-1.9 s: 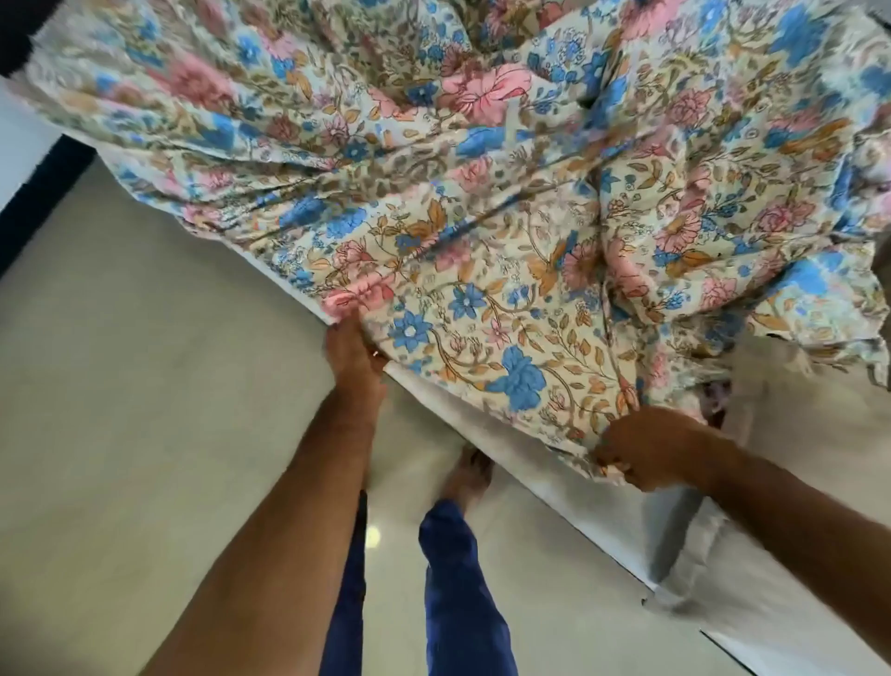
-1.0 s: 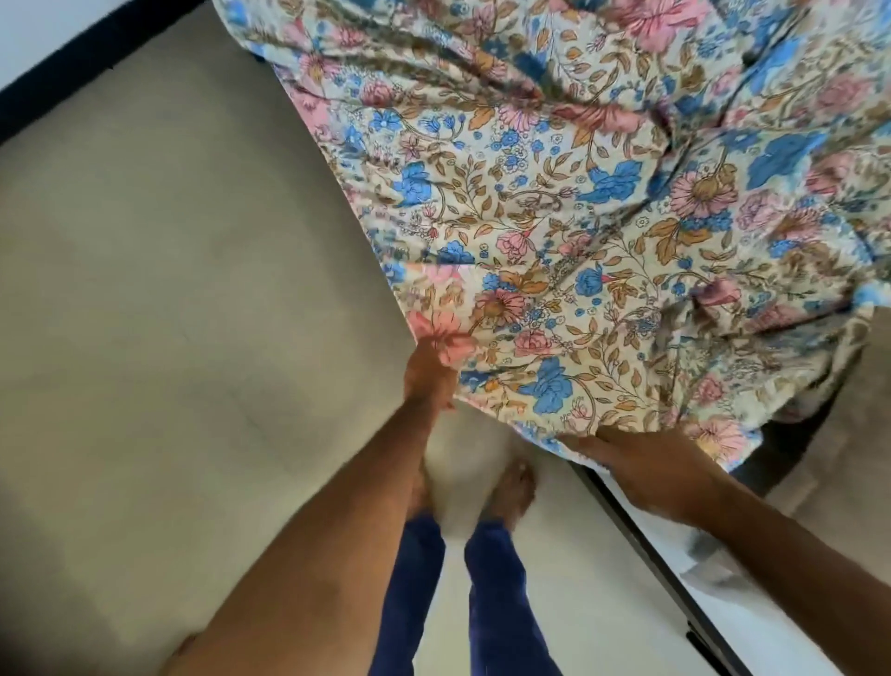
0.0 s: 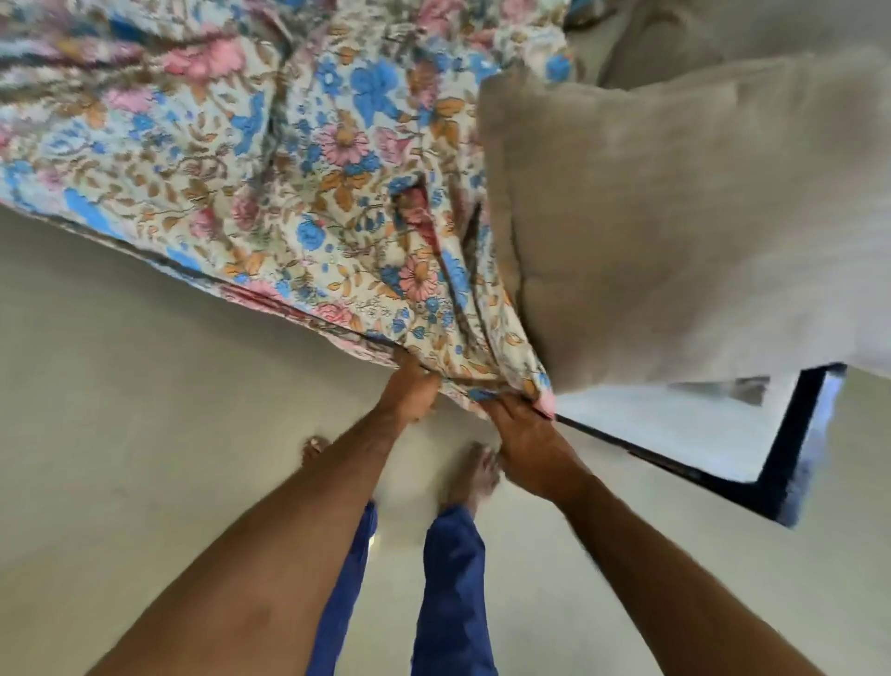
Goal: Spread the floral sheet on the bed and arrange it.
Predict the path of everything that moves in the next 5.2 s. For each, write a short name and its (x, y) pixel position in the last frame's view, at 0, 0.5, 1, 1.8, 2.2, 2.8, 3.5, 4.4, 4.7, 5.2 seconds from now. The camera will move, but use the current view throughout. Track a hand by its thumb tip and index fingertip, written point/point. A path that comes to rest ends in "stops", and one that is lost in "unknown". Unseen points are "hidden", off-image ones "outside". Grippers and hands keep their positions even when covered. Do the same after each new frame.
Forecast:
floral bed sheet: (313, 174) (352, 31) (352, 31) (352, 31) (352, 31) (352, 31) (352, 31) (352, 31) (352, 31) outside
beige pillow: (689, 230) (724, 227) (737, 219) outside (84, 67) (274, 226) stops
beige pillow: (738, 35) (738, 35) (738, 35) (738, 35) (738, 35) (738, 35) (665, 190) outside (120, 37) outside
left hand: (439, 370)/(412, 358) (516, 210)/(508, 203) (568, 118)/(513, 103) outside (19, 109)/(47, 138) (270, 37)/(288, 10) (714, 74)/(634, 109) outside outside (307, 78)/(314, 55)
right hand: (507, 447)/(483, 407) (747, 331)/(715, 343) outside/(837, 244) outside (154, 19)/(198, 20) (462, 107)/(450, 89) (820, 141)/(818, 164) outside outside (494, 152)/(520, 132)

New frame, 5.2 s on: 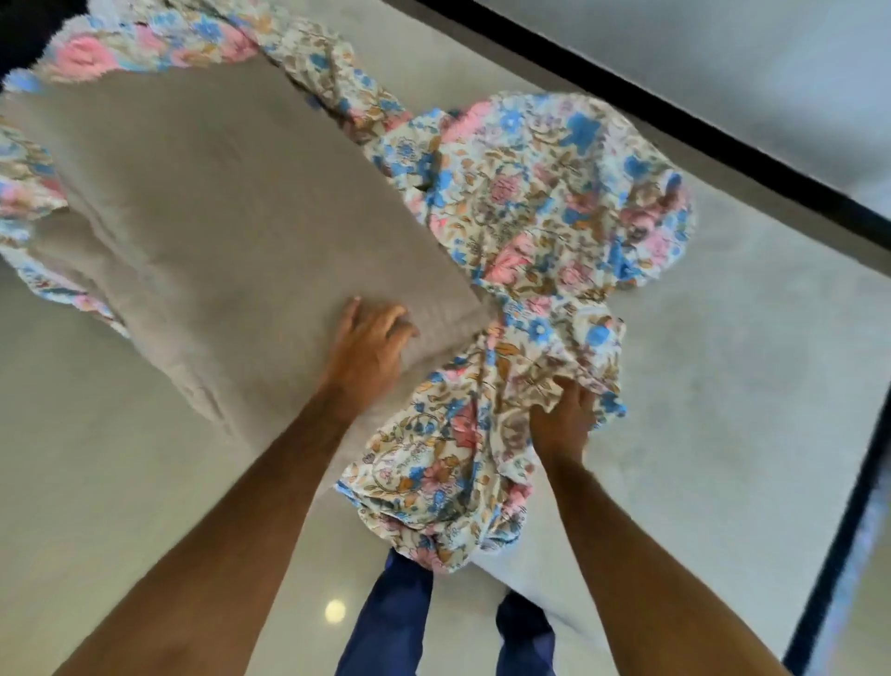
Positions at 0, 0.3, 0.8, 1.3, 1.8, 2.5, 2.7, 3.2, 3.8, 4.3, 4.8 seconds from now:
floral bed sheet: (515, 265) (617, 341) (887, 483) (736, 514) outside outside outside outside outside outside outside
beige pillow: (251, 230) (335, 299) stops
left hand: (408, 358)/(417, 338) (537, 494)/(516, 450) (685, 547)/(665, 503) (618, 637)/(619, 570) (625, 636)/(604, 610) outside outside outside outside outside/(651, 643) outside
right hand: (541, 416)/(564, 397) (556, 475)/(565, 464) (707, 455)/(651, 445) (808, 592)/(769, 572) (828, 673)/outside outside outside outside/(882, 627) outside outside outside

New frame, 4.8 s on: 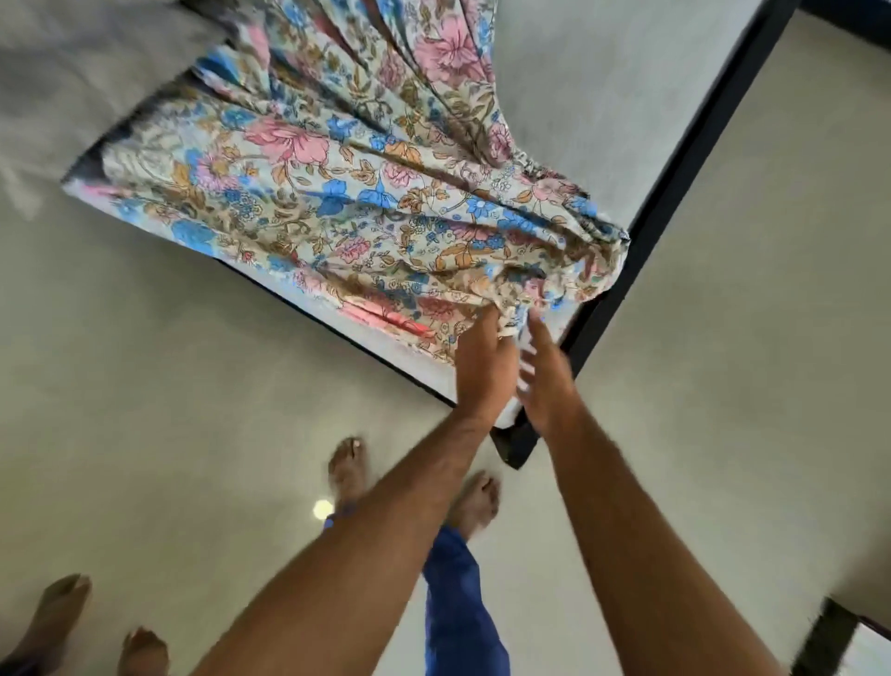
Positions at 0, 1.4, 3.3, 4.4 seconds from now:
floral bed sheet: (362, 181) (378, 236) (429, 241) (406, 267)
left hand: (507, 332)/(509, 317) (413, 398)/(405, 388) (437, 403)/(475, 421) (534, 421)/(542, 410)
right hand: (527, 311)/(505, 328) (482, 401)/(506, 381) (403, 488)/(420, 489) (393, 472)/(417, 477)

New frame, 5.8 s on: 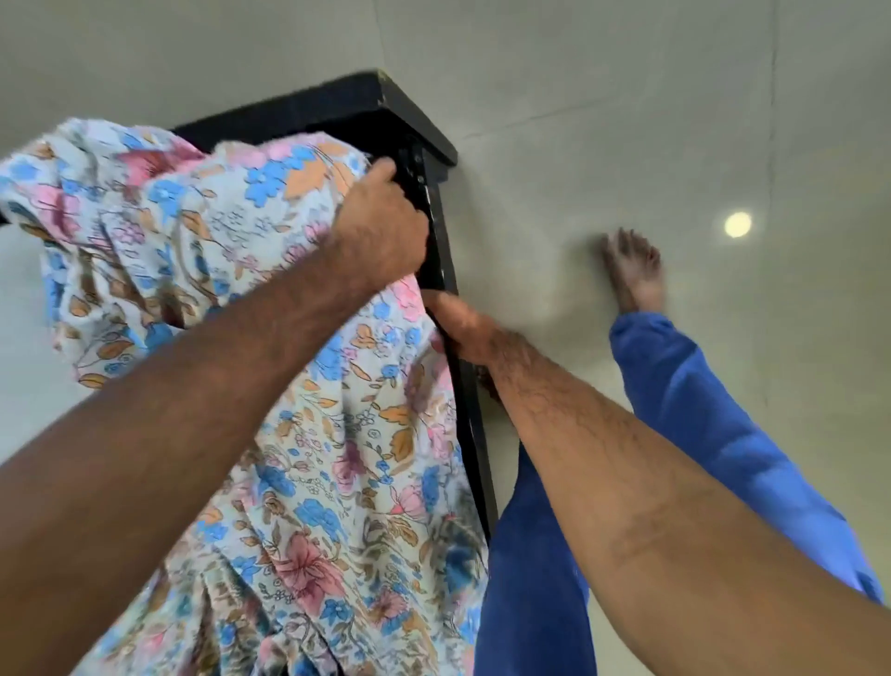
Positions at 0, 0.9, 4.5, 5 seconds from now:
floral bed sheet: (292, 418) (294, 435) (332, 483) (332, 501)
white mattress: (35, 355) (74, 336) hidden hidden
left hand: (419, 244)/(391, 236) (427, 261)/(387, 247) (510, 640)/(489, 639) (512, 659)/(488, 641)
right hand: (608, 276)/(608, 260) (600, 338)/(601, 334) (616, 494)/(620, 483) (619, 509)/(613, 488)

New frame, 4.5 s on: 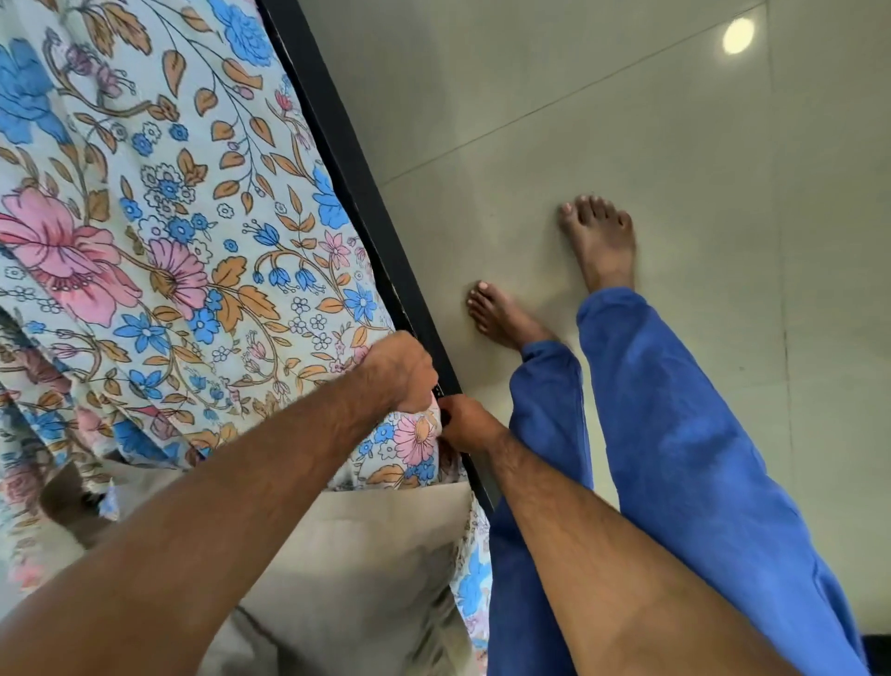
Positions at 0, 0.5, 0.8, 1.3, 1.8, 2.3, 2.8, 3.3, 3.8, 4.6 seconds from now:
floral bed sheet: (174, 244) (184, 274) (194, 278) (203, 263) (32, 271) stops
left hand: (427, 381)/(393, 378) (433, 403)/(403, 392) (430, 406)/(404, 386) (429, 406)/(399, 388) (307, 283)/(191, 214) (241, 252)/(183, 223) outside unknown
right hand: (571, 220)/(574, 207) (580, 245)/(566, 216) (553, 280)/(550, 263) (552, 276)/(552, 258) (336, 310)/(355, 271) (128, 71)/(136, 14) outside unknown

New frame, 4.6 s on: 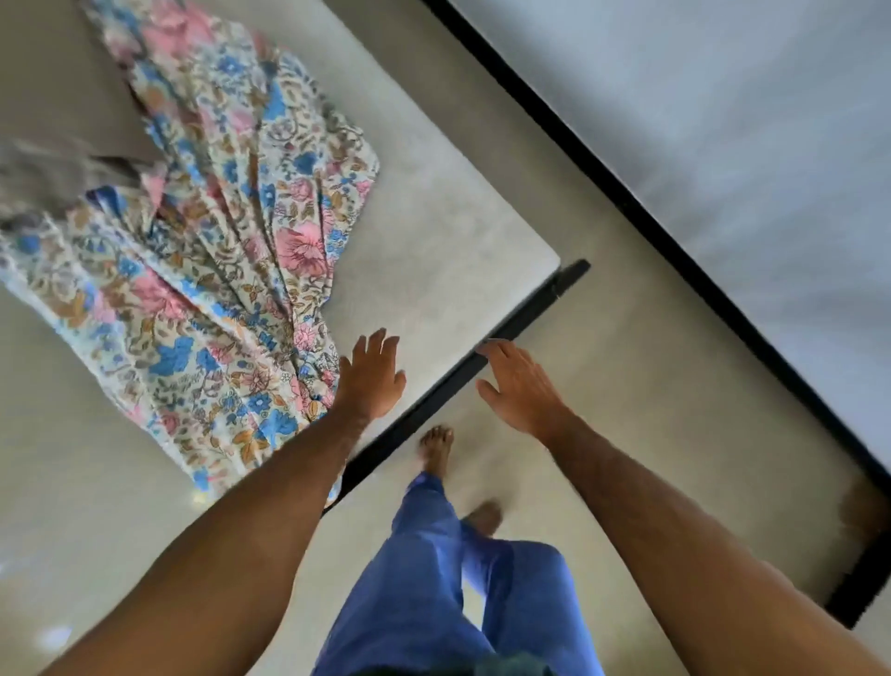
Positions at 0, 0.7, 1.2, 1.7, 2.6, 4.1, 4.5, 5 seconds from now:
floral bed sheet: (223, 265) (227, 270) (249, 295) (269, 302) (286, 295) (333, 301) (349, 320) (362, 317)
left hand: (399, 373)/(392, 339) (333, 341)/(296, 329) (373, 318)/(369, 319) (393, 346)/(388, 339) (430, 278)/(414, 275) (434, 362)/(406, 354) (434, 361)/(435, 360) (422, 393)/(423, 383)
right hand: (481, 381)/(481, 348) (398, 304)/(391, 296) (353, 278)/(342, 298) (399, 255)/(393, 244) (442, 246)/(422, 227) (509, 221)/(498, 227) (502, 211)/(493, 243) (528, 257)/(513, 262)

